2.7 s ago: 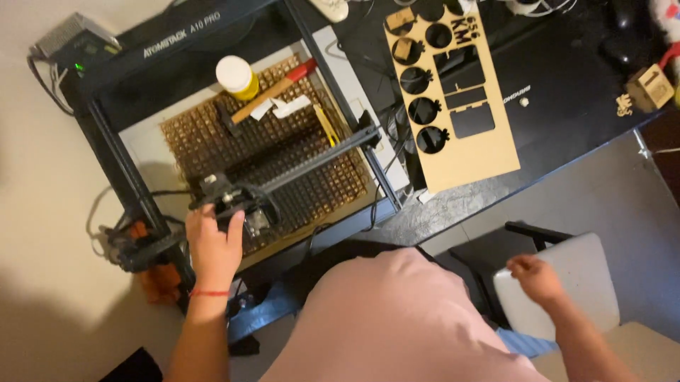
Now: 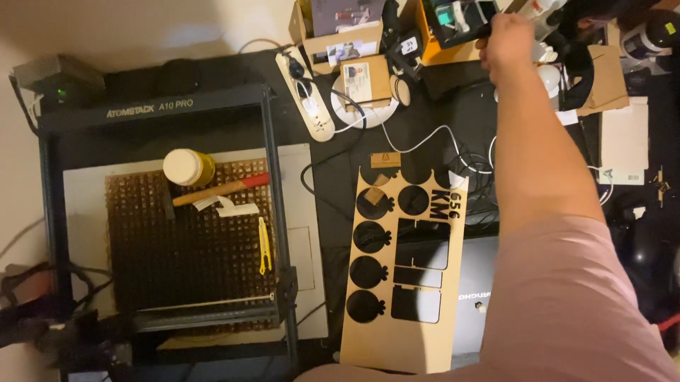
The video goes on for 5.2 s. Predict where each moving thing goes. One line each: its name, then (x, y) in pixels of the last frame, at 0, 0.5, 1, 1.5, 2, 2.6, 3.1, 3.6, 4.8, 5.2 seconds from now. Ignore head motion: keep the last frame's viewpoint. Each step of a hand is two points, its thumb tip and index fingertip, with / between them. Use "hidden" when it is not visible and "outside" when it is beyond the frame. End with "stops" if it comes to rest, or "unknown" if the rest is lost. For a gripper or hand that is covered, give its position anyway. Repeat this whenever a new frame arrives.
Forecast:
small black tray of hex keys: (459, 19) (473, 138) (424, 291) stops
small square white-edged plate: hidden hidden (441, 294) (438, 298) (437, 298) (487, 284) (471, 287) hidden (452, 319) (452, 319)
right hand: (501, 19)/(491, 27) (514, 145)/(502, 164) (449, 301)/(450, 296) (453, 309)/(452, 305) (427, 309)/(432, 319) (481, 296)/(487, 305) (469, 298)/(473, 301) (437, 285)/(448, 290) outside outside

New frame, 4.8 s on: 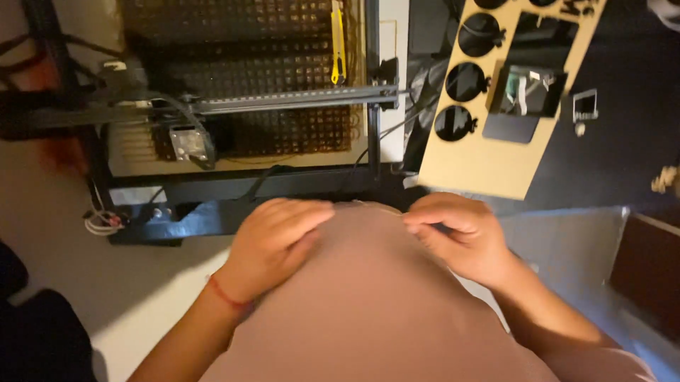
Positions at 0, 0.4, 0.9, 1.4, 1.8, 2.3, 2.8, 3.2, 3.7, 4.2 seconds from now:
laser engraver head module: (188, 141) (188, 141) (188, 141) (188, 141) (188, 141) (188, 141) (188, 141) (186, 137) (242, 134) (235, 113)
black engraver gantry rail: (212, 107) (212, 107) (212, 107) (212, 107) (212, 107) (212, 107) (212, 107) (224, 96) (226, 97) (199, 80)
thin metal hex key: (377, 207) (338, 250) (400, 96) (391, 97) (383, 95) (386, 94) (390, 158) (393, 203) (398, 217) (433, 245)
left hand: (318, 230)/(333, 213) (321, 253)/(328, 252) (353, 93)/(374, 86) (360, 105)/(367, 86) (318, 126)/(329, 78) (293, 141)/(299, 104) (238, 200)/(251, 190) (180, 161)/(168, 132) (254, 160)/(223, 120) (257, 136)/(215, 105)
right hand: (409, 227)/(403, 223) (348, 254)/(349, 238) (423, 88)/(417, 81) (404, 82)/(405, 85) (396, 85)/(395, 81) (393, 96)/(395, 92) (478, 113)/(441, 106) (413, 166)/(412, 172) (407, 183)/(407, 197) (439, 221)/(440, 227)

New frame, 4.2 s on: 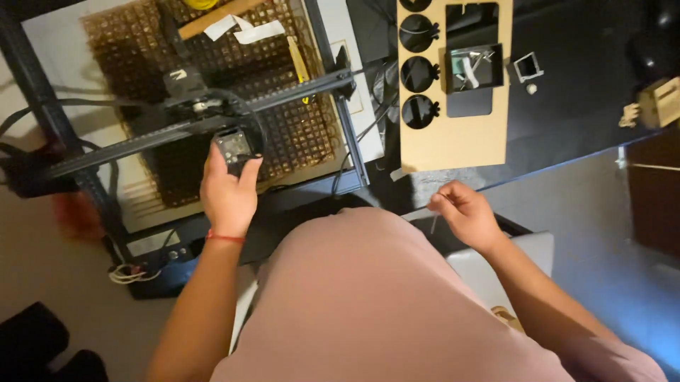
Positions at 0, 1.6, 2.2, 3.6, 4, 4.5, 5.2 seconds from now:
laser engraver head module: (233, 144) hidden (217, 132) stops
black engraver gantry rail: (197, 126) hidden (185, 107) stops
thin metal hex key: (435, 220) outside hidden hidden hidden hidden hidden
wooden menu holder with QR code: (661, 103) outside (637, 115) (387, 312) (394, 311) (393, 313) (397, 316)
right hand: (433, 196)/(436, 202) outside outside outside/(398, 336) outside/(406, 339) outside/(406, 341) outside/(408, 342)

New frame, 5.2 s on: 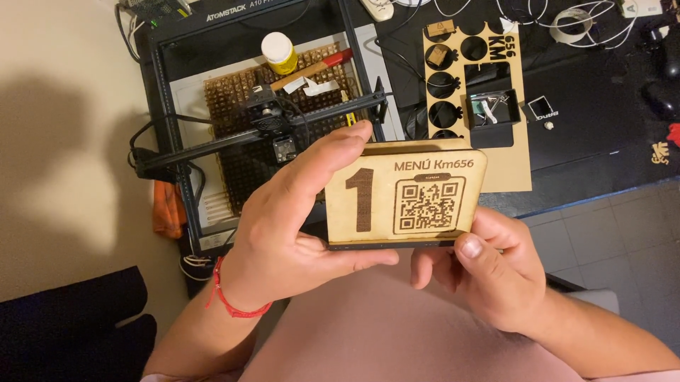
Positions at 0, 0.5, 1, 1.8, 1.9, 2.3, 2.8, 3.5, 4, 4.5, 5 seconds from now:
right hand: (464, 243)/(416, 230) (463, 242)/(416, 229) (457, 247)/(413, 228) (442, 256)/(410, 233) stops

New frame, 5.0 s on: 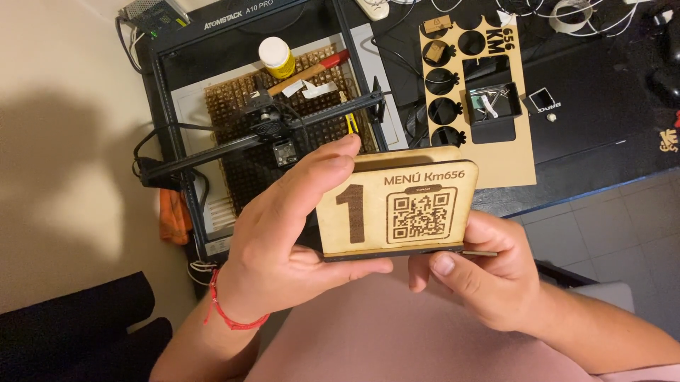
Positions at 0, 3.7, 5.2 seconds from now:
laser engraver head module: (285, 152) (285, 152) (255, 158)
black engraver gantry rail: (263, 138) (263, 138) (217, 150)
thin metal hex key: (478, 253) (641, 232) (482, 338)
wooden menu holder with QR code: (397, 205) hidden (619, 147)
left hand: (392, 265)/(345, 162) (292, 225)/(267, 248) (283, 168)/(264, 145)
right hand: (434, 262)/(410, 243) (620, 220)/(620, 220) (469, 327)/(467, 328)

